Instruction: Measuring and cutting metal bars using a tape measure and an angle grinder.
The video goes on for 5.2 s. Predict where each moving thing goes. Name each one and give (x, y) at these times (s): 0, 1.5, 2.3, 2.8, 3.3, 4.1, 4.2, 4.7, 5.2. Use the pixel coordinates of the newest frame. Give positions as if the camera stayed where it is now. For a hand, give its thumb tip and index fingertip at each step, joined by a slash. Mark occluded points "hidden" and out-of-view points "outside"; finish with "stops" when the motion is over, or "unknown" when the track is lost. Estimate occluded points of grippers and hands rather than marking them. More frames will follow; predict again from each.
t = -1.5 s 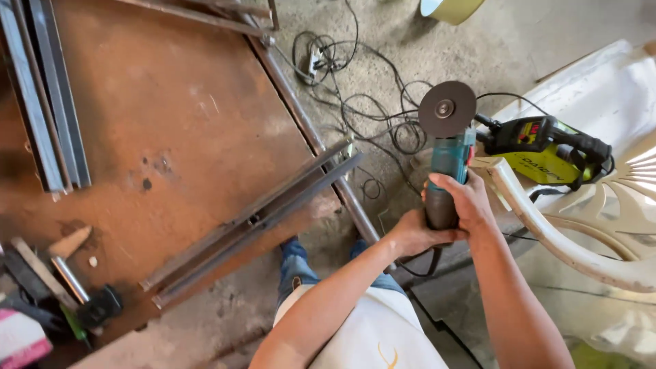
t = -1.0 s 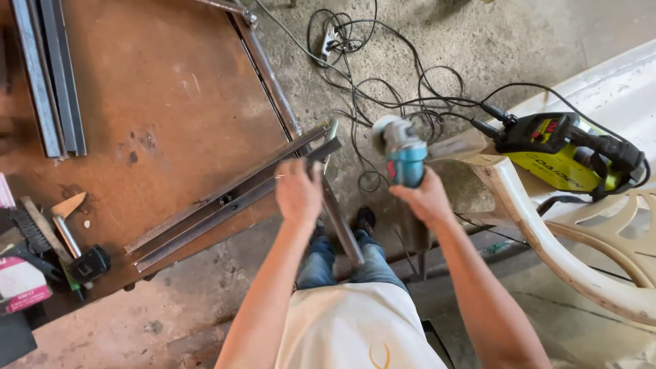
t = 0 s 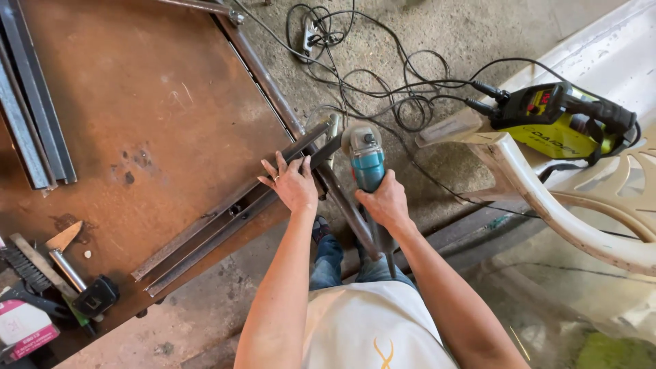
teal angle grinder: (368, 172) (366, 170) (364, 164) (362, 158) (362, 158) (365, 160) (366, 159) (372, 134) (365, 131)
right hand: (359, 191)/(382, 183) (357, 190)/(381, 179) (353, 184)/(377, 175) (349, 177)/(374, 166) (349, 180)/(372, 169) (354, 181)/(379, 169) (355, 179)/(378, 169) (366, 156)/(387, 140) (363, 153)/(383, 134)

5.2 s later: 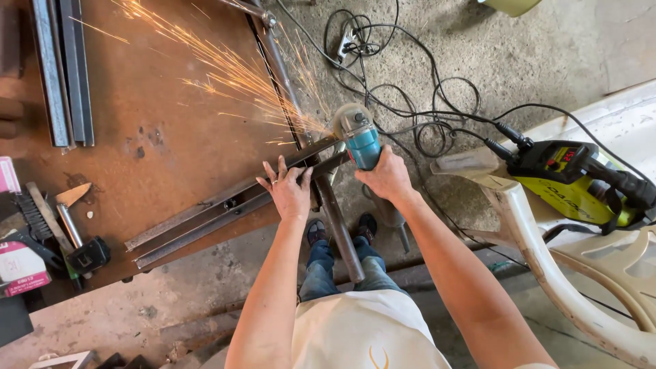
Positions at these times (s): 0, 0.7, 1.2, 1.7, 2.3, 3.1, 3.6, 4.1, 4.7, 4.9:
teal angle grinder: (365, 151) (363, 150) (364, 150) (364, 152) (362, 153) (417, 187) (437, 199) (451, 220) (449, 170) (448, 111)
left hand: (309, 170)/(304, 171) (310, 169)/(305, 172) (311, 169)/(306, 172) (311, 168)/(305, 172) (311, 168)/(305, 170) (322, 178)/(306, 169) (443, 269)/(423, 237) (418, 298)/(398, 259) (289, 280)/(280, 282) (282, 310)/(281, 307)
right hand: (358, 172)/(383, 158) (357, 173)/(381, 157) (357, 173)/(381, 158) (358, 174)/(381, 160) (355, 176)/(379, 161) (407, 182)/(408, 185) (440, 199)/(421, 201) (437, 225)/(436, 220) (445, 175)/(436, 176) (453, 122)/(429, 128)

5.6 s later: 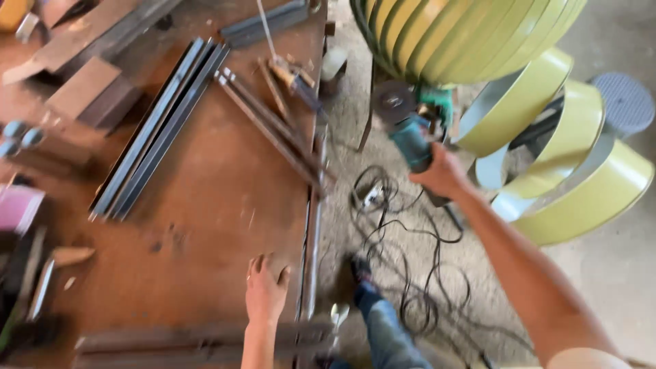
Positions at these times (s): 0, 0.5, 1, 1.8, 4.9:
teal angle grinder: (412, 141) (344, 65) (307, 38) hidden hidden
joined pair of steel angle bars: (203, 345) (203, 345) (203, 345) (203, 345) (181, 101)
left hand: (288, 273)/(273, 259) (300, 239)/(273, 235) (298, 249)/(271, 243) (297, 186)/(267, 188) (168, 187)/(140, 149)
right hand: (410, 177)/(426, 152) (349, 86)/(359, 66) (312, 57)/(323, 33) (374, 105)/(378, 103) outside

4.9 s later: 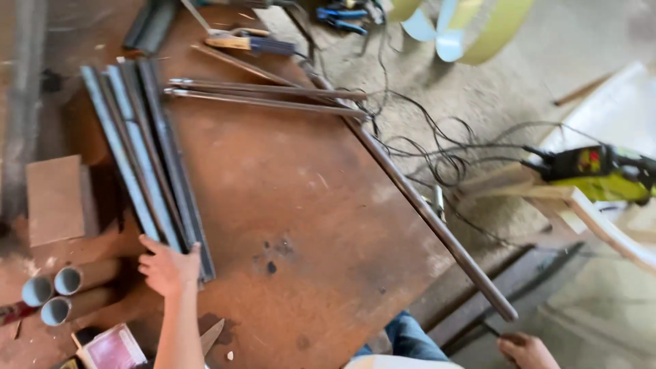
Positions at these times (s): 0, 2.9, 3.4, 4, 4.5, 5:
joined pair of steel angle bars: (128, 159) hidden (158, 247) stops
yellow sheet-metal ring with pale interior: (494, 29) outside (498, 29) (479, 201) (448, 349) (369, 283)
right hand: (504, 349)/(505, 347) outside unknown

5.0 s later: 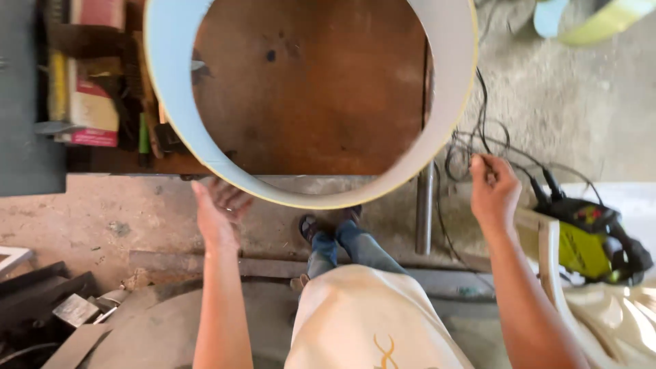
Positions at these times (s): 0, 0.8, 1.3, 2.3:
yellow sheet-metal ring with pale interior: (311, 62) (355, 38) (345, 58) (319, 24)
black tape measure: (172, 138) (180, 135) (179, 127) (179, 127)
left hand: (197, 185)/(228, 176) (174, 109)/(169, 111) (188, 86)/(190, 63) outside/(162, 1)
right hand: (468, 165)/(469, 163) (459, 122)/(465, 125) (449, 120)/(455, 119) (463, 95)/(474, 98)

